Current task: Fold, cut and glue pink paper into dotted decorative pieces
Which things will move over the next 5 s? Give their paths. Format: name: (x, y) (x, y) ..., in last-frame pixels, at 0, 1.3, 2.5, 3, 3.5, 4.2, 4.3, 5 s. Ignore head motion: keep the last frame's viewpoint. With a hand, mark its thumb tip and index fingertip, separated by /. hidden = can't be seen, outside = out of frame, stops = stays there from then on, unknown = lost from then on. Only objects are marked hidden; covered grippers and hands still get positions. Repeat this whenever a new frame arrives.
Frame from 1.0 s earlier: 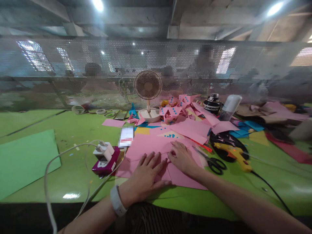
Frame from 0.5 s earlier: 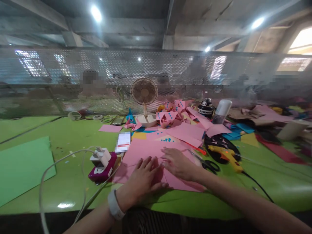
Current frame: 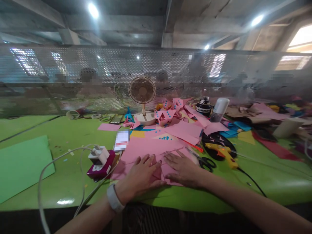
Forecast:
folded pink paper piece: (162, 169) (165, 168) (169, 164) (167, 158) (165, 153) (163, 158) (162, 159) (160, 161)
left hand: (165, 184)/(163, 163) (172, 190)/(167, 163) (169, 188)/(170, 161) (162, 175)/(163, 150) (163, 171)/(163, 149) (161, 174)/(160, 150) (162, 174)/(160, 151) (159, 178)/(160, 151)
right hand: (167, 178)/(163, 159) (170, 164)/(169, 158) (172, 163)/(174, 163) (177, 154)/(178, 154) (173, 138)/(178, 141) (174, 169)/(183, 174) (174, 171)/(180, 175) (164, 164)/(163, 165)

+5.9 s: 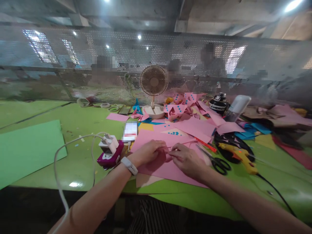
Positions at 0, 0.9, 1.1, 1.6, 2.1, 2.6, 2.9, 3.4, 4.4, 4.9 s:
left hand: (160, 150)/(168, 149) (160, 148)/(167, 148) (163, 149)/(169, 147) (168, 168)/(172, 152) (171, 151)/(172, 153) (168, 153)/(168, 151) (168, 152)/(169, 156) (167, 152)/(170, 152) (167, 148)/(167, 148) (165, 149)/(168, 150)
right hand: (174, 157)/(168, 155) (172, 157)/(170, 156) (172, 156)/(171, 156) (177, 159)/(174, 152) (179, 157)/(175, 152) (179, 157)/(175, 154) (178, 153)/(174, 153) (178, 152)/(173, 150) (179, 153)/(174, 152) (179, 156)/(173, 153)

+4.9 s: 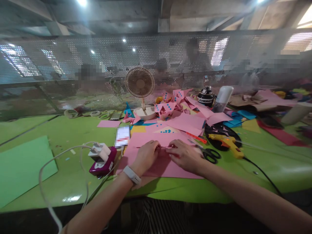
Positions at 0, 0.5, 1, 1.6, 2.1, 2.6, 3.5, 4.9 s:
folded pink paper piece: (163, 151) (162, 153) (163, 156) (163, 156) (163, 158) (160, 158) (163, 157) (158, 151)
left hand: (157, 149)/(160, 150) (158, 150)/(160, 151) (161, 164)/(164, 155) (169, 173)/(164, 154) (169, 179)/(164, 157) (161, 181)/(158, 158) (162, 166)/(157, 164) (149, 144)/(141, 153)
right hand: (171, 155)/(165, 152) (168, 164)/(168, 162) (168, 165)/(167, 162) (166, 158)/(164, 153) (167, 159)/(165, 155) (163, 152)/(167, 156) (167, 159)/(174, 163) (169, 146)/(169, 144)

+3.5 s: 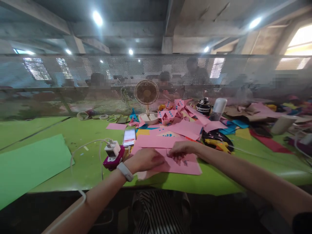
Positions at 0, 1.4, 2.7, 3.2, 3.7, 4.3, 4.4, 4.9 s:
folded pink paper piece: (166, 155) (161, 150) (162, 138) (164, 142) (162, 152) (164, 153) (165, 154) (168, 155)
left hand: (164, 161)/(160, 160) (154, 143)/(147, 150) (160, 131)/(162, 135) (171, 143)/(175, 152) (158, 148)/(162, 148) (161, 149)/(166, 149) (163, 152)/(169, 146) (167, 155)/(170, 147)
right hand: (168, 157)/(174, 161) (171, 147)/(171, 145) (172, 143)/(167, 136) (174, 140)/(169, 139) (172, 150)/(167, 150) (171, 150)/(169, 150) (172, 149)/(170, 149) (172, 143)/(171, 146)

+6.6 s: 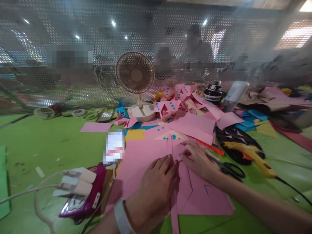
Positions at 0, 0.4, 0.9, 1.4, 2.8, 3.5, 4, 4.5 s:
folded pink paper piece: (179, 178) (180, 178) (179, 178) (176, 171) stops
left hand: (178, 180)/(181, 164) (178, 178)/(180, 165) (179, 179)/(182, 169) (181, 158)/(173, 162) (182, 163)/(173, 163) (182, 164)/(171, 169) (177, 168)/(171, 171) (167, 163)/(164, 171)
right hand: (183, 155)/(184, 155) (183, 156)/(185, 156) (183, 155)/(178, 146) (184, 155)/(178, 145) (184, 155)/(177, 144) (184, 156)/(177, 144) (183, 156)/(178, 145) (185, 151)/(184, 154)

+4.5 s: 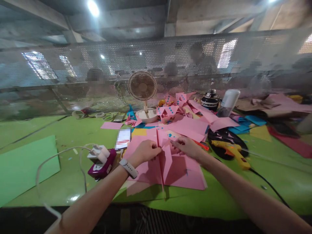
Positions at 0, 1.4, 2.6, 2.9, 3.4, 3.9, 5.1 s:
left hand: (158, 150)/(156, 156) (162, 151)/(162, 151) (158, 155)/(158, 156) (158, 154)/(156, 156) (157, 154)/(156, 155) (154, 154)/(153, 155) (154, 152)/(152, 153)
right hand: (173, 142)/(173, 146) (170, 152)/(168, 151) (169, 156)/(167, 157) (169, 155)/(167, 156) (166, 162)/(158, 155) (164, 163)/(158, 157) (163, 161)/(160, 158)

